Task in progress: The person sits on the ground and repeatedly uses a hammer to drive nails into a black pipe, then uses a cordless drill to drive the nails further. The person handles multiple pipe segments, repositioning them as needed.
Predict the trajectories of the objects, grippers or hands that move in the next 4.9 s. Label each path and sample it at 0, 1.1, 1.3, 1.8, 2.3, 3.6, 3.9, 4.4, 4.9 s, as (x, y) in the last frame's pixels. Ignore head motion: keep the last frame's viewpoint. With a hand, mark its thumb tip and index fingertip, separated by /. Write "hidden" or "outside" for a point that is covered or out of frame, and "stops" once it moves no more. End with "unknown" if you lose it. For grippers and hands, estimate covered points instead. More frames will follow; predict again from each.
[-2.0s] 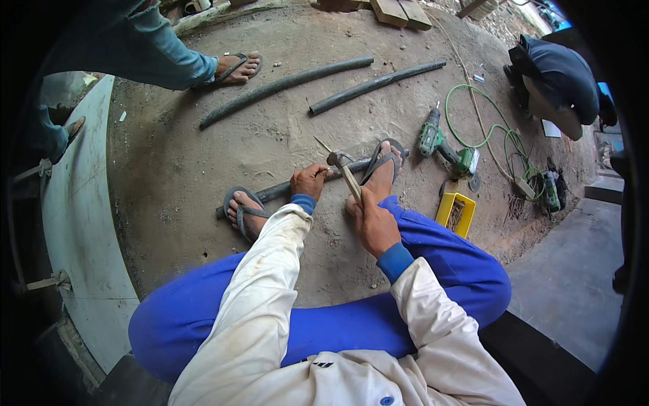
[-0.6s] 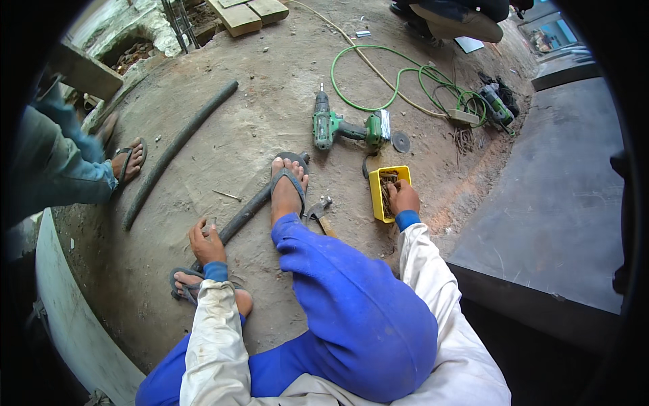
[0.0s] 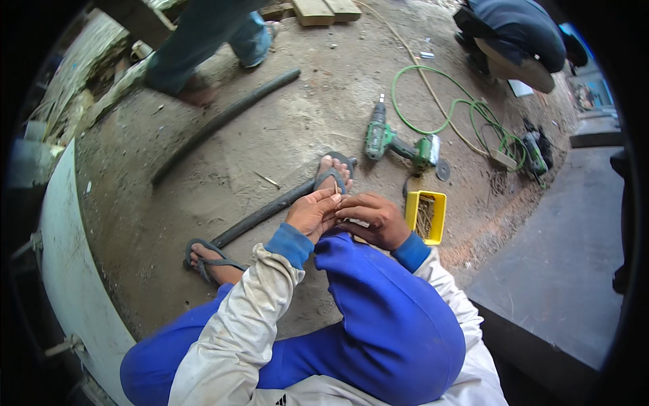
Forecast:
green cordless drill: (385, 140) (355, 240) (350, 236) (351, 241) (343, 249) (339, 242) (335, 242) stops
long brass-coloured screw: (337, 189) (292, 206) stops
left hand: (332, 192)/(338, 193) (291, 204)/(297, 201) (291, 203)/(297, 201) (297, 205)/(303, 204) stops
right hand: (351, 225)/(346, 209) (366, 243)/(346, 221) (362, 240)/(343, 219) (360, 242)/(337, 219) (357, 236)/(324, 216) (350, 246)/(320, 215) (347, 240)/(320, 217) stops

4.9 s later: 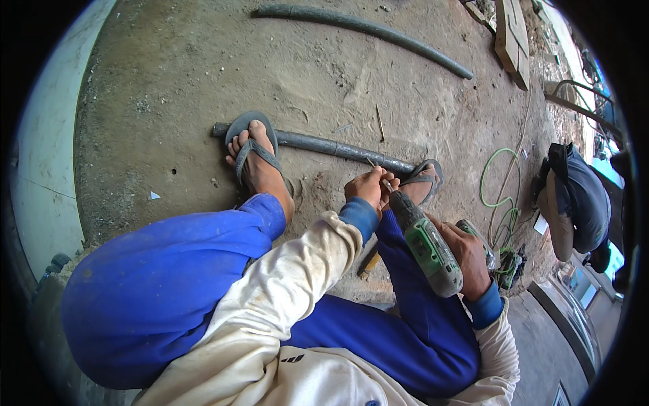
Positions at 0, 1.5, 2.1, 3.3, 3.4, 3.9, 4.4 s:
left hand: (375, 166)/(384, 171) (383, 173)/(384, 177) (381, 175)/(384, 180) (407, 192)/(416, 210) (410, 195)/(417, 210) (411, 192)/(419, 205) (410, 189)/(418, 205)
right hand: (433, 252)/(428, 216) (426, 257)/(424, 215) (422, 260)/(420, 215) (421, 259)/(420, 217) (421, 260)/(421, 213) (423, 257)/(425, 211) (423, 254)/(425, 212)

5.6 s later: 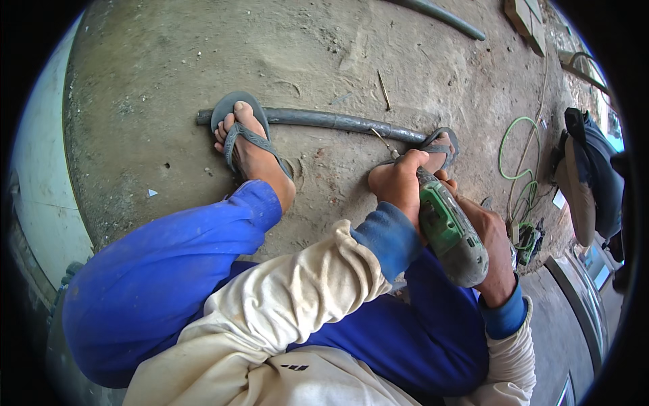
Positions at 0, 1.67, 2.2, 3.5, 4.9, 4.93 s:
green cordless drill: (448, 225) (453, 220) (450, 225) (452, 212) (515, 272) (516, 272)
black pipe with wire rings: (327, 120) (327, 120) (327, 120) (327, 120) (340, 115) (343, 117)
left hand: (421, 151)/(434, 169) (423, 145)/(439, 162) (419, 151)/(435, 170) (415, 139)/(433, 156) (343, 110)/(351, 103) (340, 109)/(350, 102)
right hand: (436, 235)/(441, 191) (442, 227)/(445, 196) (438, 232)/(441, 195) (439, 220)/(443, 194) (499, 290)/(516, 258) (499, 293)/(516, 263)

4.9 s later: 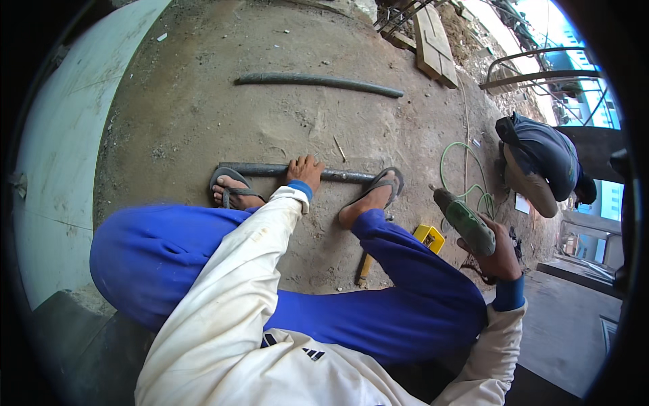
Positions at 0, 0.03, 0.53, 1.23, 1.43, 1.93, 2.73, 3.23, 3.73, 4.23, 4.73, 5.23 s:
green cordless drill: (467, 223) (470, 226) (398, 233) (397, 251) (409, 246) (422, 244) (419, 243) (422, 229) (424, 226) (423, 230) (420, 234) (420, 238)
black pipe with wire rings: (312, 174) (315, 175) (310, 180) (326, 183) (361, 170) (409, 154) (409, 154) (416, 132) (392, 113) (395, 118) (399, 118) (392, 123)
long brass-coloured screw: hidden hidden (318, 199) (327, 196) hidden hidden hidden (394, 165) (386, 153) stops
left hand: (315, 172)/(320, 167) (312, 172)/(318, 167) (297, 186)/(316, 177) (303, 190)/(322, 179) (332, 176)/(349, 167) (366, 168)/(397, 158) (369, 170)/(394, 159) (367, 168)/(379, 140) (356, 165)/(349, 136) (356, 165)/(353, 136) (354, 163)/(354, 134) (351, 165)/(349, 138)
right hand: (462, 243)/(462, 214) (466, 249)/(467, 221) (390, 241)/(397, 234) (386, 252)/(387, 244) (402, 248)/(399, 239) (423, 252)/(409, 238) (421, 252)/(406, 237) (424, 236)/(411, 220) (420, 231)/(409, 213) (417, 236)/(410, 218) (408, 239)/(402, 223) (406, 242)/(403, 226)

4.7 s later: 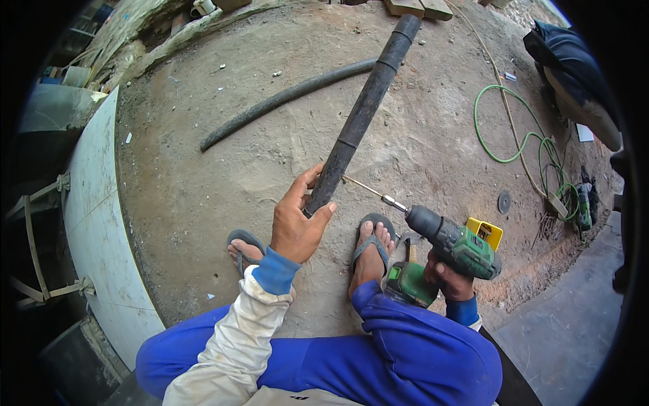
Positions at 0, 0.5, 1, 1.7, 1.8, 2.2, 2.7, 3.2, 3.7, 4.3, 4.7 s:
green cordless drill: (458, 249) (458, 256) (459, 257) (461, 256) (461, 257) (463, 254) (465, 216) (458, 198) (411, 236) stops
black pipe with wire rings: (357, 124) (353, 134) (352, 137) (355, 139) (354, 140) (327, 136) (323, 169) (325, 200) (326, 204) (329, 192) hidden
long brass-coloured screw: (363, 186) (363, 188) (366, 191) (367, 193) (367, 194) (389, 185) (438, 140) (422, 133) (421, 133) hidden hidden
left hand: (332, 204)/(321, 165) (331, 206)/(320, 170) (332, 208)/(322, 171) (334, 209)/(325, 173) (334, 209)/(325, 174) (319, 202)/(305, 170) (307, 197)/(307, 171) (313, 213)/(327, 191) (316, 215)/(337, 199) (321, 200)/(337, 180) (324, 213)/(336, 187)
right hand: (435, 269)/(433, 240) (435, 272)/(434, 243) (438, 272)/(437, 244) (439, 273)/(438, 249) (439, 273)/(438, 249) (449, 266)/(446, 245) (462, 212)/(454, 200) (459, 190)/(446, 186) (431, 258)/(440, 253) (399, 203)/(409, 203) (492, 239)/(496, 241)

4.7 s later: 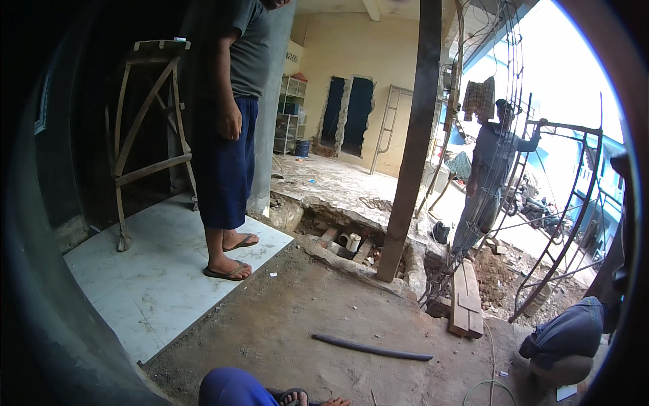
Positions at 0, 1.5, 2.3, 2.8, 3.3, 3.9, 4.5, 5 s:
small grey nail: hidden hidden hidden hidden hidden (345, 400) outside outside
left hand: outside outside outside outside (347, 400)/(345, 395) (346, 398)/(346, 398) outside outside/(354, 404)

